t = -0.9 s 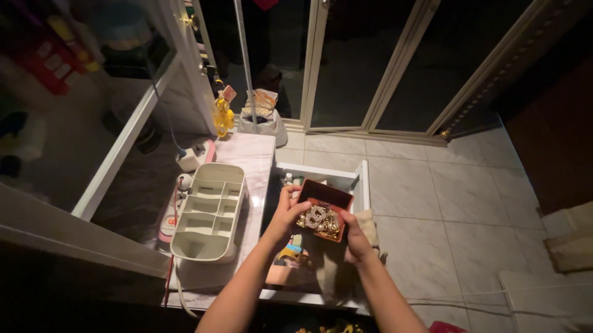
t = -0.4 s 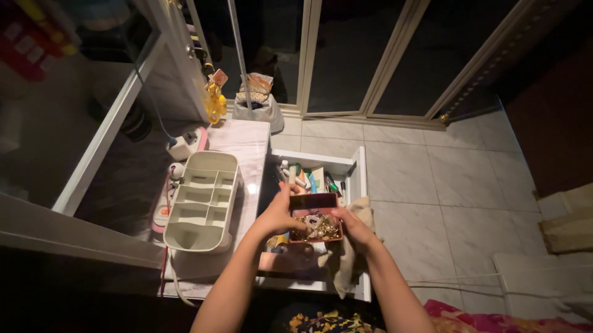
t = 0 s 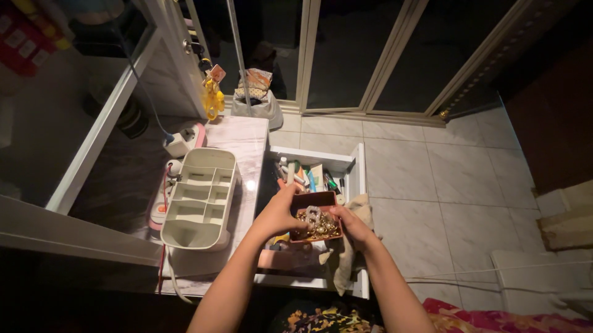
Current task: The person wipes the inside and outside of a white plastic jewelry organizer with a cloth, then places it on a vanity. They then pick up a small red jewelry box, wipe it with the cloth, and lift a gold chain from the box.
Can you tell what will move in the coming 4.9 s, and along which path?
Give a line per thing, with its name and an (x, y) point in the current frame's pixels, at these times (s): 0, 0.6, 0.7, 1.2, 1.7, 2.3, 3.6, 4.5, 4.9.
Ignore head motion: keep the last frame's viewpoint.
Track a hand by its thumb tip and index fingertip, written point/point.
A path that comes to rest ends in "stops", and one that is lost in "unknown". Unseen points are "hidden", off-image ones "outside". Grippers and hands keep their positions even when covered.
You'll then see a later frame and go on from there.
small red jewelry box: (315, 216) (320, 215) (322, 211) (313, 191) (316, 188) (311, 181) (313, 185) (322, 191) (321, 189)
gold chain: (321, 228) (321, 225) (322, 221) (312, 201) (316, 197) (315, 191) (307, 194) (330, 172) (329, 160)
beige cloth: (348, 248) (346, 250) (344, 249) (336, 245) (328, 242) (330, 243) (335, 246) stops
left hand: (311, 230)/(303, 195) (308, 196)/(304, 187) (306, 191)/(307, 193) (292, 176)/(296, 180) (295, 176)/(299, 182) (287, 173)/(293, 170) (296, 177)/(301, 170) (300, 180)/(305, 174) (299, 179)/(305, 173)
right hand: (326, 209)/(318, 211) (332, 205)/(323, 208) (331, 199)/(325, 200) (343, 188)/(321, 182) (347, 204)/(347, 197) (331, 239)/(330, 236) (316, 210)/(316, 202) (334, 149)/(336, 147) (341, 120)/(342, 116)

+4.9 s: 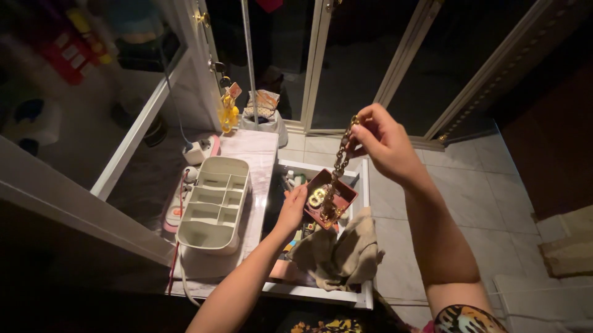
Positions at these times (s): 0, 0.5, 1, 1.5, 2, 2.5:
small red jewelry box: (329, 198) (329, 197) (325, 193) (292, 167) (276, 165) (265, 160)
gold chain: (340, 165) (349, 141) (363, 111) (414, 103) (431, 165) (426, 194)
left hand: (308, 188)/(313, 184) (305, 187)/(312, 183) (299, 185)/(306, 186) (277, 176)/(275, 177) (264, 170)/(268, 167) (271, 173)/(267, 169)
right hand: (352, 129)/(353, 125) (365, 92)/(365, 89) (386, 51)/(393, 50) (456, 54)/(470, 55) (458, 135)/(470, 139) (459, 171)/(470, 174)

